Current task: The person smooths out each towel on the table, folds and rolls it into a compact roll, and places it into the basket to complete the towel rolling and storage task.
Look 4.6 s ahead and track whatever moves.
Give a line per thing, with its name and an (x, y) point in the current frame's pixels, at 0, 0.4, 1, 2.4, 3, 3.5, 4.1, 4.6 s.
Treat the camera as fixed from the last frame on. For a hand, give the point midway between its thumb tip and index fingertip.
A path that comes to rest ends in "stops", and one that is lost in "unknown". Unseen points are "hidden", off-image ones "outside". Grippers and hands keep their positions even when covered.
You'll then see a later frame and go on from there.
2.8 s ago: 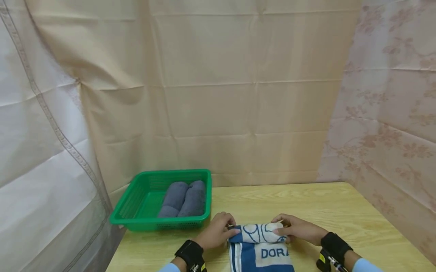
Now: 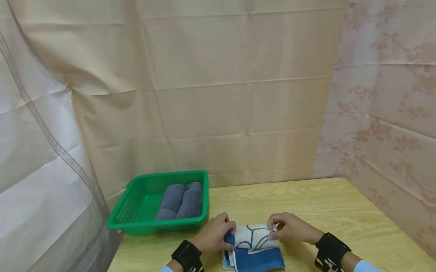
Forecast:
left hand: (235, 240) (233, 230) (233, 233) (233, 236) (231, 239) (232, 227) (234, 234) (235, 239)
right hand: (270, 233) (270, 230) (267, 231) (271, 236) (269, 237) (269, 239) (270, 244) (271, 244)

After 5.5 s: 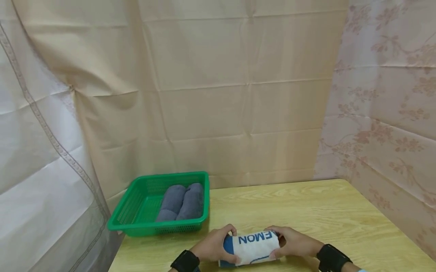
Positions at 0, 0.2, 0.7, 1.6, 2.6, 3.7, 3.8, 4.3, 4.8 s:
white and blue printed towel: (251, 248) (252, 248) (253, 249) (253, 246) (241, 229) (212, 203) (207, 200) (192, 197) (182, 191)
left hand: (238, 248) (238, 249) (241, 250) (240, 250) (236, 238) (211, 210) (207, 208) (193, 205) (182, 200)
right hand: (267, 242) (268, 243) (268, 244) (267, 243) (260, 213) (214, 235) (212, 225) (206, 216) (205, 215)

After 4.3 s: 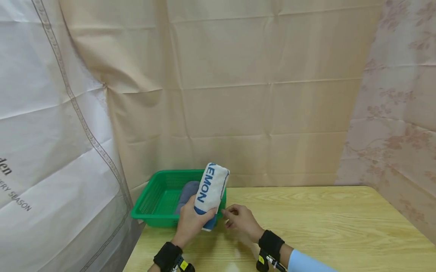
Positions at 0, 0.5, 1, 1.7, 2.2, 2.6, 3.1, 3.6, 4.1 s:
white and blue printed towel: (211, 193) (201, 187) (186, 185) (172, 185) (168, 187) (168, 188) (167, 191) (168, 192) (169, 194)
left hand: (211, 202) (201, 195) (185, 194) (171, 195) (167, 197) (166, 199) (164, 201) stops

